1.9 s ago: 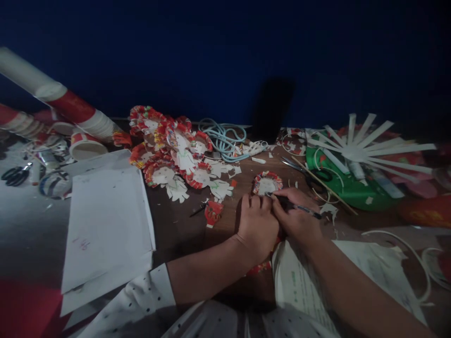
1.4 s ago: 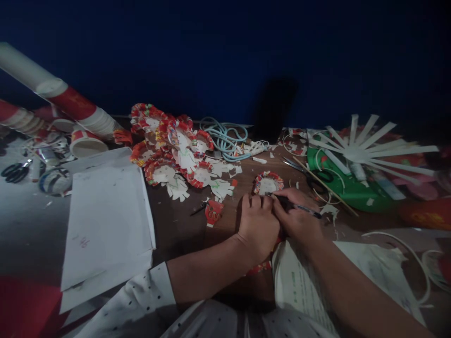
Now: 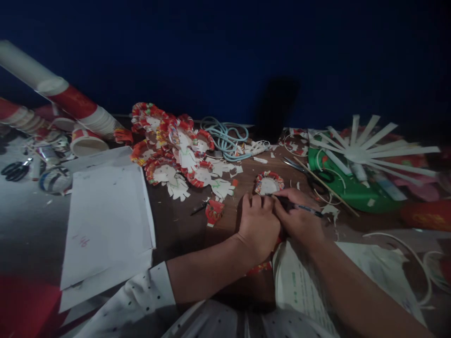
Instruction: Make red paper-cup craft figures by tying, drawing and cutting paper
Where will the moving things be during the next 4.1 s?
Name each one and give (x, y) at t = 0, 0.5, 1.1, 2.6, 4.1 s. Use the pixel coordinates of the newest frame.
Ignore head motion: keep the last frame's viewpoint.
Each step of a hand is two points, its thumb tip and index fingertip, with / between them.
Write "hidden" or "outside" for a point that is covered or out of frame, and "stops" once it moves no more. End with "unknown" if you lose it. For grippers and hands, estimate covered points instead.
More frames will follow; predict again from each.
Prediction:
black pen: (298, 206) (299, 206) (299, 207) (313, 215) (299, 195)
round paper figure head with red frill: (269, 184) (269, 184) (268, 184) (269, 185) (277, 177)
left hand: (273, 215)/(272, 199) (273, 215)/(273, 199) (274, 214)/(274, 197) (274, 215)/(273, 202) (269, 188)/(261, 168)
right hand: (275, 197)/(273, 197) (275, 197)/(274, 197) (275, 198)/(275, 196) (288, 193)/(286, 184) (293, 185)/(302, 168)

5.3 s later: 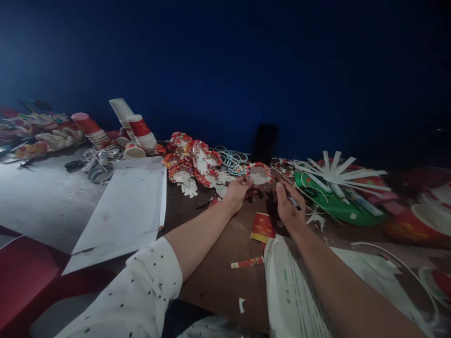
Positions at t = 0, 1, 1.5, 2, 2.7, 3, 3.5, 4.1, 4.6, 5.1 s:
black pen: (290, 198) (266, 198) hidden hidden hidden hidden (244, 190) (244, 190) (244, 190) hidden
round paper figure head with red frill: (259, 175) (259, 176) (252, 172) (264, 180) (267, 183) (251, 161) (220, 149) (232, 167) (232, 166) (252, 171)
paper body cutout, red on one side and white on the other: (214, 202) (214, 202) (214, 202) (214, 202) (214, 202) (214, 206) (213, 213) (219, 211) (224, 209) (286, 177)
left hand: (254, 181)/(251, 180) (255, 182)/(254, 180) (246, 177)/(247, 176) (258, 190)/(262, 182) (263, 189)/(266, 184) (243, 168)/(241, 162) (214, 158)/(211, 156) (224, 173)/(223, 168) (224, 172)/(221, 168) (247, 177)/(245, 170)
right hand: (280, 182)/(276, 178) (266, 200)/(264, 190) (305, 182)/(306, 170) (295, 188)/(292, 179) (239, 237)/(228, 234) (230, 223)/(226, 215) (207, 227)/(213, 205) (219, 230)/(222, 221) (228, 220)/(224, 220) (293, 182)/(299, 168)

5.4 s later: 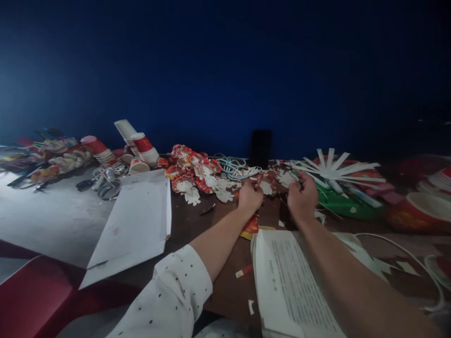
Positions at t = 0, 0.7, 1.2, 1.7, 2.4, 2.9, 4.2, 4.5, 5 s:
round paper figure head with red frill: (265, 184) (264, 186) (266, 188) hidden hidden (263, 190) (273, 193) (272, 195) (270, 196)
paper body cutout, red on one side and white on the other: (286, 178) (279, 181) (272, 186) (271, 184) (273, 192) (291, 195) (285, 220) stops
left hand: (261, 188)/(259, 181) (257, 184)/(254, 177) (263, 182)/(263, 181) (261, 183)/(262, 183) (272, 189)/(268, 191) (246, 175)/(247, 175) (256, 182)/(253, 179) (242, 187)/(244, 184) (213, 192)/(219, 195)
right hand: (293, 181)/(296, 170) (287, 183)/(287, 172) (281, 184)/(279, 171) (278, 182)/(282, 173) (280, 180)/(279, 188) (291, 178)/(292, 185) (280, 188)/(280, 182) (278, 189)/(279, 183) (275, 190)/(276, 185)

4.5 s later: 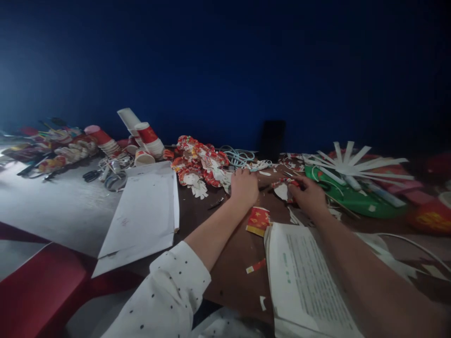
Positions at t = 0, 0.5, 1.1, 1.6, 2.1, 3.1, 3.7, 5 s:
round paper figure head with red frill: (283, 191) (281, 191) (281, 192) (311, 177) (351, 169) hidden hidden (329, 182)
left hand: (252, 181)/(254, 178) (222, 186)/(227, 190) (213, 186)/(216, 188) (243, 184)/(243, 185) (270, 189)/(271, 188) (273, 193)/(271, 193) stops
right hand: (290, 184)/(291, 178) (288, 185)/(287, 180) (288, 185)/(287, 180) (325, 171)/(327, 166) (360, 173)/(364, 170) (307, 181)/(307, 180) (307, 182)/(306, 183) (282, 192)/(280, 191)

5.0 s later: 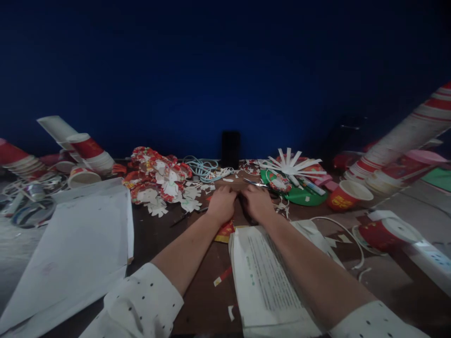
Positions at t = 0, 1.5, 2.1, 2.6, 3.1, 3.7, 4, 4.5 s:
paper body cutout, red on one side and white on the other: (257, 216) (257, 216) (255, 203) (254, 192) (247, 196) (245, 193) stops
left hand: (233, 198)/(234, 199) (229, 191)/(230, 191) (229, 191)/(229, 190) (232, 188)/(234, 188) (242, 192)/(243, 192) (239, 189)/(241, 191) stops
right hand: (242, 196)/(241, 195) (258, 208)/(265, 210) (256, 201)/(259, 202) (258, 193)/(261, 192) (252, 197)/(253, 196) (251, 200)/(250, 197) (250, 201)/(249, 199) (249, 203)/(249, 201)

